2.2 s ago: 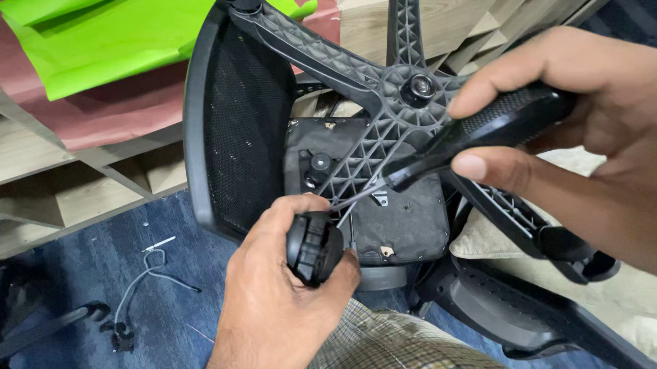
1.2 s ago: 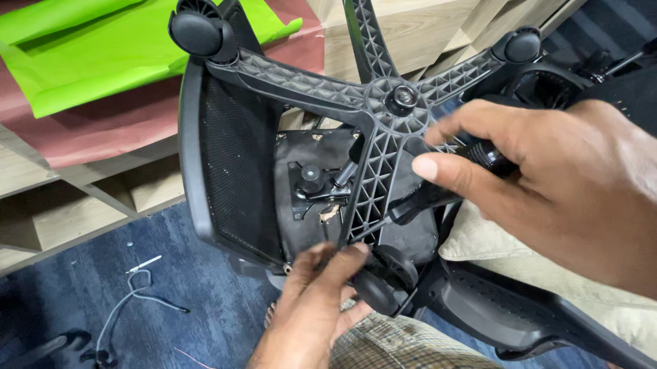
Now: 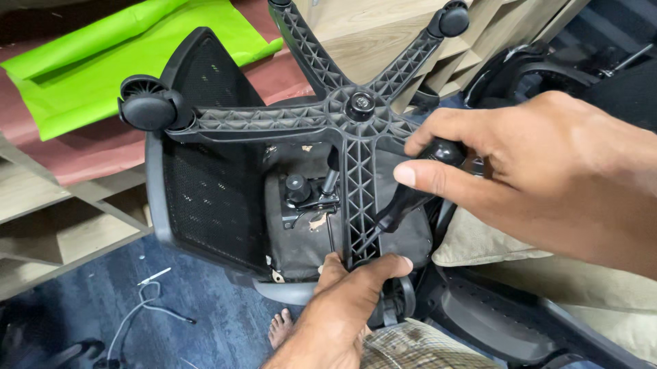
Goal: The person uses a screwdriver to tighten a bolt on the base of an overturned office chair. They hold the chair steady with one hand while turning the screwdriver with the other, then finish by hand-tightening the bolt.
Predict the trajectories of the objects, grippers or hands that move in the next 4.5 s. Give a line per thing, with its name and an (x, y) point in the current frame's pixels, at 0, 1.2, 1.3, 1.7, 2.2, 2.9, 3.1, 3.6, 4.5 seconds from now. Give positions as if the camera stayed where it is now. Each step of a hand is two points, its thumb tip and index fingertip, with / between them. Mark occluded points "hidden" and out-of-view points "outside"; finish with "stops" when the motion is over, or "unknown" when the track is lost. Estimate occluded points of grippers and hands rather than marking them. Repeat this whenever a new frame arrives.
black-handled screwdriver: (413, 193) (417, 207) (429, 216) (413, 212) (409, 214) (412, 215) (407, 212) (398, 218) (406, 210)
black five-spoke office chair base with casters: (358, 111) (365, 109) (363, 111) (356, 112) (343, 120) stops
left hand: (400, 263)/(354, 262) (411, 263)/(369, 261) (410, 265)/(368, 261) (404, 271)/(364, 260) (392, 284)/(373, 247) (394, 281)/(328, 272) (392, 272)/(334, 262) (390, 276)/(343, 255) (383, 280)/(331, 255)
right hand: (429, 187)/(433, 158) (414, 198)/(409, 181) (406, 221)/(374, 187) (409, 223)/(398, 180) (393, 218)/(375, 168) (410, 209)/(429, 190) (408, 231)/(404, 180) (375, 231)/(357, 175) (396, 230)/(372, 167)

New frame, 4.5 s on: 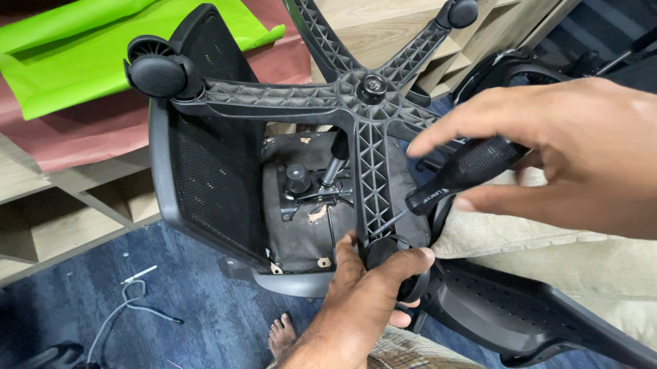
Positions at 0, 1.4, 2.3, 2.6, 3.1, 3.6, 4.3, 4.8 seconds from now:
black-handled screwdriver: (450, 181) (433, 194) (426, 188) (436, 188) (426, 183) (413, 180) (423, 182) (434, 185)
left hand: (422, 257)/(353, 241) (395, 257)/(314, 242) (392, 256)/(320, 266) (394, 249)/(316, 254) (391, 255)/(317, 252) (388, 259)/(332, 262) (390, 258)/(328, 252) (406, 265)/(365, 246)
right hand: (440, 202)/(410, 140) (443, 184)/(443, 150) (432, 188)/(427, 156) (448, 164)/(445, 141) (440, 174)/(415, 134) (404, 171)/(402, 134) (431, 160)/(434, 158) (432, 209)/(419, 175)

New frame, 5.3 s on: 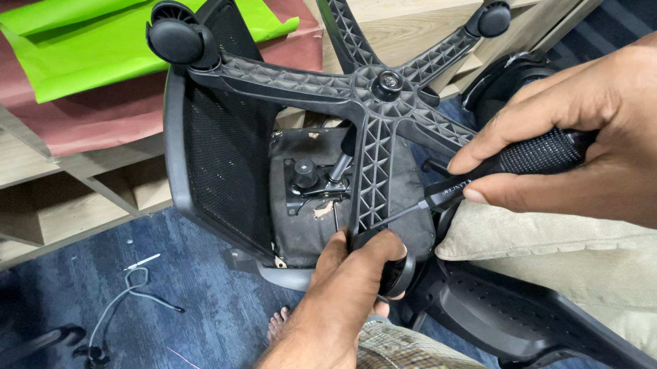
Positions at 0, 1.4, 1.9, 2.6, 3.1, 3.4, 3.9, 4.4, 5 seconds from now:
black-handled screwdriver: (480, 175) (464, 190) (467, 189) (465, 197) (463, 182) (469, 186) (465, 174) (469, 185) (463, 178)
left hand: (400, 246)/(374, 247) (418, 236)/(359, 238) (419, 257)/(371, 242) (420, 256)/(361, 231) (421, 249)/(373, 227) (416, 261)/(338, 244) (417, 256)/(360, 235) (413, 258)/(351, 241) (419, 253)/(364, 229)
right hand: (474, 193)/(469, 164) (465, 184)/(459, 150) (456, 192)/(441, 152) (470, 196)/(459, 155) (475, 194)/(457, 146) (462, 201)/(432, 157) (488, 191)/(459, 140) (492, 179)/(478, 151) (443, 186)/(426, 130)

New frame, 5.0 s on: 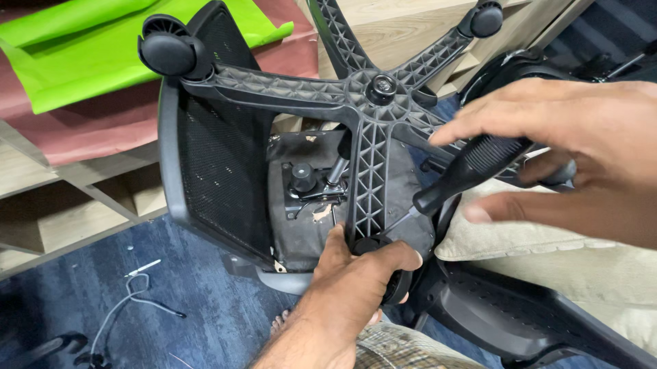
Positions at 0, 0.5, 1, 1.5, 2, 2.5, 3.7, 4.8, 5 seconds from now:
black-handled screwdriver: (456, 179) (463, 188) (466, 182) (457, 165) (440, 162) (436, 177) (462, 169) (452, 158) (484, 150)
black five-spoke office chair base with casters: (379, 95) (381, 96) (380, 95) (381, 95) (383, 94) (379, 95) (418, 87) (423, 83) (418, 82)
left hand: (414, 254)/(362, 231) (414, 256)/(366, 230) (412, 260)/(352, 239) (411, 260)/(349, 239) (411, 261)/(361, 234) (420, 249)/(375, 220) (432, 240)/(353, 230) (435, 243)/(357, 230) (439, 237)/(356, 230)
right hand: (436, 188)/(419, 132) (481, 182)/(472, 161) (479, 192)/(473, 168) (465, 160)/(455, 136) (450, 176)/(436, 126) (453, 166)/(428, 142) (468, 144)/(429, 113) (465, 152)/(432, 102) (490, 173)/(411, 108)

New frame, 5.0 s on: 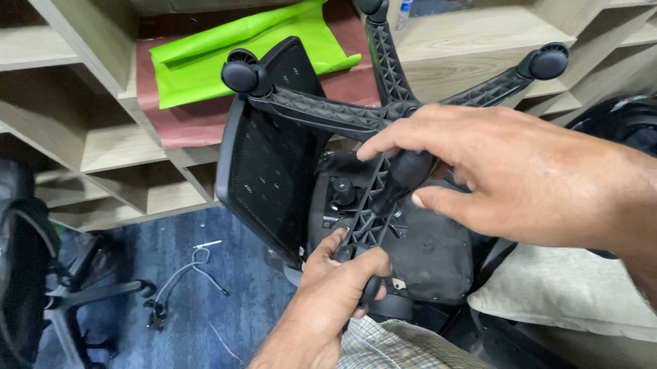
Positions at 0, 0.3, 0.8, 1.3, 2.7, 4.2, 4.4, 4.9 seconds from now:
black-handled screwdriver: (394, 187) (395, 194) (406, 199) (408, 185) (399, 199) (398, 198) (411, 196) (404, 196)
left hand: (387, 262)/(338, 243) (387, 260)/(339, 239) (396, 268)/(353, 246) (395, 264)/(360, 227) (378, 279)/(346, 232) (377, 273)/(348, 231) stops
right hand: (392, 206)/(341, 143) (394, 176)/(373, 143) (409, 197)/(375, 146) (381, 204)/(372, 131) (390, 190)/(388, 155) (407, 207)/(378, 153) (404, 184)/(409, 139) (422, 190)/(412, 144)

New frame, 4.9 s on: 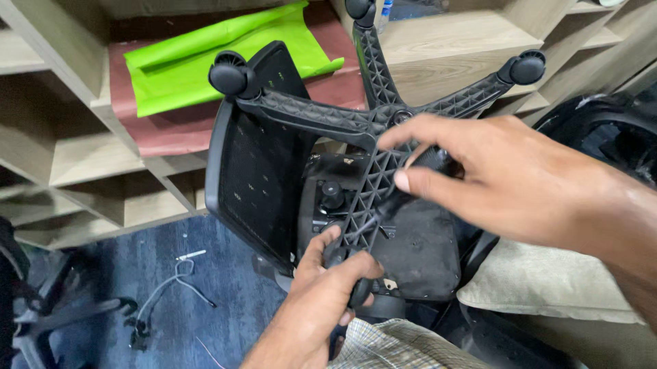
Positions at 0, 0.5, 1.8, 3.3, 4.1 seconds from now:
black-handled screwdriver: (400, 193) (420, 193) (445, 200) (410, 208) (408, 209)
left hand: (380, 265)/(345, 231) (385, 279)/(349, 238) (383, 282)/(336, 246) (373, 276)/(350, 242) (370, 281)/(332, 250)
right hand: (418, 186)/(405, 142) (427, 207)/(430, 183) (443, 213)/(451, 187) (418, 202)/(421, 177) (406, 187)/(411, 173)

